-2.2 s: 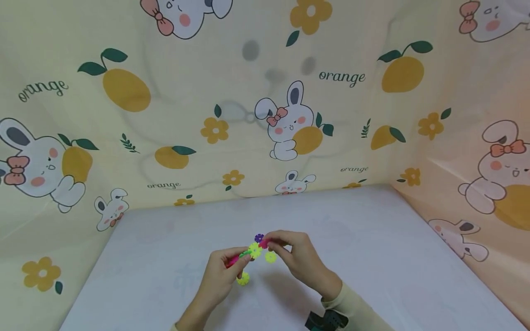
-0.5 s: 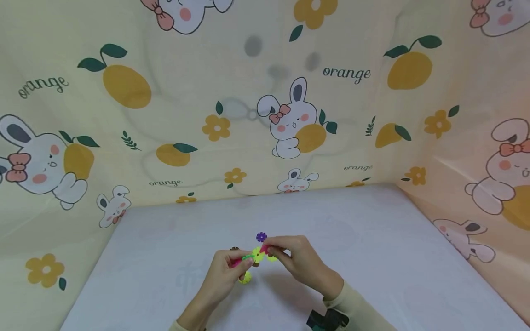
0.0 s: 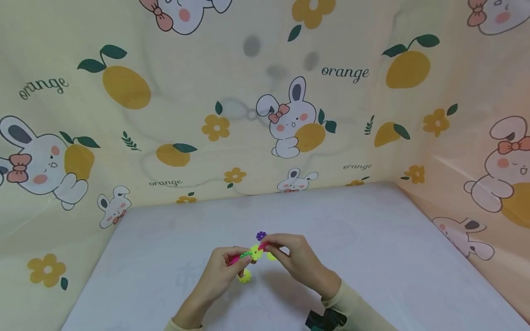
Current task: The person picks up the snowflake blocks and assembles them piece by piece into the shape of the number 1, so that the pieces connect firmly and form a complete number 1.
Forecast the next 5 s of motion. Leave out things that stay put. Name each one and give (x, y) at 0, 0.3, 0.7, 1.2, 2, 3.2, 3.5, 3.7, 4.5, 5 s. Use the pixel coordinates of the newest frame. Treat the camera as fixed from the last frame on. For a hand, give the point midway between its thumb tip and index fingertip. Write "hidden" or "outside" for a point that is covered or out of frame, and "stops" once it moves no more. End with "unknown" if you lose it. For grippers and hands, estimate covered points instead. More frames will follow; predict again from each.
multicolored snowflake block chain: (245, 256) (245, 257) (243, 258) (239, 253) (237, 250) (239, 252) (240, 256) (239, 258) (238, 257) (243, 268)
pink snowflake block: (263, 246) (262, 248) (261, 248) (255, 241) (249, 236) (250, 235) (250, 238) (252, 240) (256, 244) (255, 246)
left hand: (260, 255) (261, 251) (260, 251) (252, 245) (245, 242) (248, 240) (250, 242) (251, 243) (260, 250) (260, 253)
right hand: (266, 247) (266, 247) (265, 247) (276, 233) (267, 235) (271, 236) (271, 233) (272, 230) (271, 235) (268, 237)

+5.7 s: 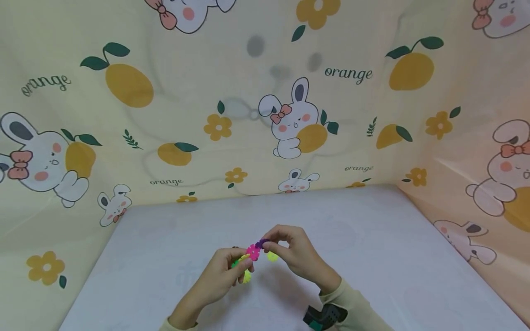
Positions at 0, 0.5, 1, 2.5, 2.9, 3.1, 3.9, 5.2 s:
multicolored snowflake block chain: (236, 264) (237, 265) (231, 260) (231, 260) (231, 260) (231, 259) (232, 268) (234, 276)
pink snowflake block: (253, 252) (255, 254) (248, 248) (246, 248) (247, 248) (248, 247) (242, 248) (246, 259)
purple snowflake block: (261, 244) (261, 246) (256, 239) (254, 239) (255, 239) (256, 239) (248, 239) (252, 249)
yellow snowflake block: (272, 256) (272, 256) (272, 256) (272, 256) (272, 256) (272, 256) (272, 254) (266, 240)
left hand: (260, 262) (260, 265) (256, 256) (254, 254) (254, 254) (255, 252) (251, 246) (258, 251)
right hand: (266, 243) (265, 246) (265, 234) (277, 244) (278, 251) (277, 254) (276, 251) (271, 239)

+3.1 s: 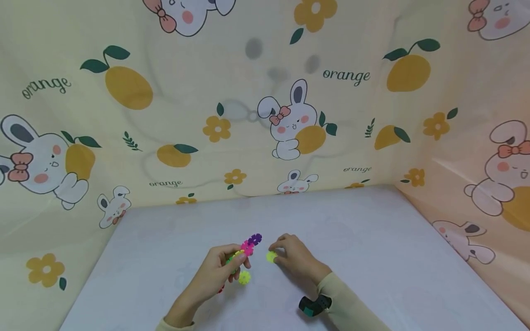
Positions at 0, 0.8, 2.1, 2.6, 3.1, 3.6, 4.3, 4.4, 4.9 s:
multicolored snowflake block chain: (230, 260) (232, 269) (234, 277) (229, 267) (231, 268) (229, 269) (232, 268) (232, 269) (234, 283)
pink snowflake block: (248, 248) (241, 249) (245, 260) (244, 256) (245, 258) (242, 259) (245, 262) stops
purple snowflake block: (255, 240) (248, 239) (251, 250) (253, 252) (254, 255) (252, 256) (255, 258) (254, 258) (252, 255)
yellow snowflake block: (272, 257) (272, 255) (265, 240) (264, 244) (262, 248) (259, 249) (261, 250) (260, 250) (259, 246)
right hand: (277, 255) (276, 252) (271, 239) (269, 244) (267, 249) (265, 251) (265, 253) (265, 252) (263, 242)

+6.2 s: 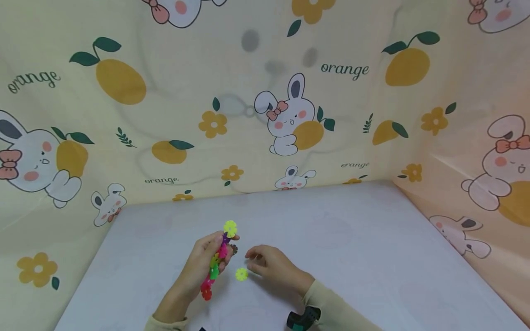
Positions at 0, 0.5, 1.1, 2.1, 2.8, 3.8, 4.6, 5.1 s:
multicolored snowflake block chain: (214, 272) (212, 271) (213, 271) (215, 274) (217, 280) (209, 302) (208, 306) (207, 306)
pink snowflake block: (224, 251) (221, 251) (221, 250) (223, 252) (226, 260) stops
purple snowflake block: (226, 238) (224, 238) (225, 239) (227, 241) (231, 250) (236, 252) stops
yellow snowflake block: (230, 228) (227, 229) (229, 229) (230, 230) (235, 238) (246, 245) (248, 249) (247, 250)
brown snowflake block: (234, 249) (234, 249) (234, 244) (262, 229) (264, 229) (260, 236) (257, 241) (254, 244)
left hand: (237, 235) (234, 236) (232, 240) (237, 235) (243, 244) (253, 246) (255, 258) (255, 258)
right hand: (251, 262) (239, 257) (235, 250) (265, 229) (267, 230) (263, 236) (262, 240) (259, 243)

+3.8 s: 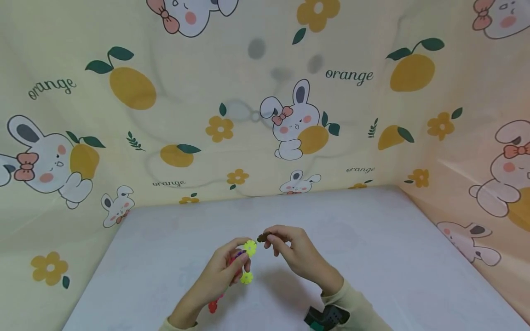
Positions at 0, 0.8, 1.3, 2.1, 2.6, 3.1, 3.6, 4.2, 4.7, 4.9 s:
multicolored snowflake block chain: (214, 303) (212, 307) (211, 308) (223, 295) (226, 289) (223, 284) stops
purple snowflake block: (240, 254) (241, 257) (240, 258) (242, 255) (240, 253) (234, 249) stops
yellow snowflake block: (250, 247) (252, 251) (252, 253) (252, 249) (247, 245) (238, 239) (235, 238) stops
brown snowflake block: (264, 237) (262, 242) (259, 245) (258, 241) (254, 237) (242, 228) (240, 227) stops
yellow snowflake block: (247, 278) (247, 278) (247, 278) (247, 278) (247, 278) (247, 278) (247, 278) (259, 275) (261, 277) (263, 276)
left hand: (258, 249) (259, 260) (260, 260) (259, 256) (257, 245) (247, 240) (243, 238) (242, 237) (241, 237) (239, 234)
right hand: (267, 239) (266, 243) (264, 245) (261, 241) (264, 236) (253, 256) (248, 284) (259, 278) (265, 278) (267, 276)

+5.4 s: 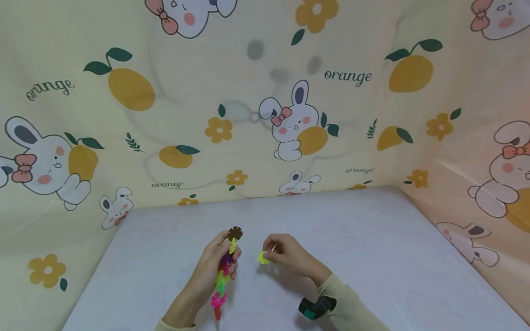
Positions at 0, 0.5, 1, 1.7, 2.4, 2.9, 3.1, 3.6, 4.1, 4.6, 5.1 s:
multicolored snowflake block chain: (220, 289) (222, 288) (225, 290) (225, 293) (214, 304) (214, 305) (215, 305) (226, 296) (230, 293) (235, 285) (237, 286)
pink snowflake block: (224, 268) (227, 272) (232, 276) (234, 278) hidden hidden hidden (236, 278) (240, 275) (241, 261) (243, 260)
purple snowflake block: (228, 258) (230, 263) (236, 268) (239, 271) hidden hidden hidden hidden hidden (242, 251) (245, 249)
yellow snowflake block: (232, 246) (235, 253) (242, 259) (245, 262) (241, 259) (241, 259) (242, 259) (246, 259) (247, 253) (243, 238) (246, 237)
brown snowflake block: (234, 234) (240, 242) (248, 248) (252, 252) (250, 254) (250, 254) (251, 253) (253, 251) (254, 245) (247, 227) (249, 227)
yellow snowflake block: (264, 257) (263, 241) (262, 241) (264, 243) (259, 247) (258, 248) (259, 248) (260, 245) (262, 236) (251, 217) (252, 217)
left hand: (239, 238) (247, 241) (254, 249) (258, 252) (257, 254) (257, 255) (257, 255) (260, 253) (260, 250) (251, 241) (253, 241)
right hand: (268, 255) (266, 239) (267, 236) (266, 238) (264, 242) (262, 244) (261, 243) (260, 238) (265, 229) (278, 219) (279, 219)

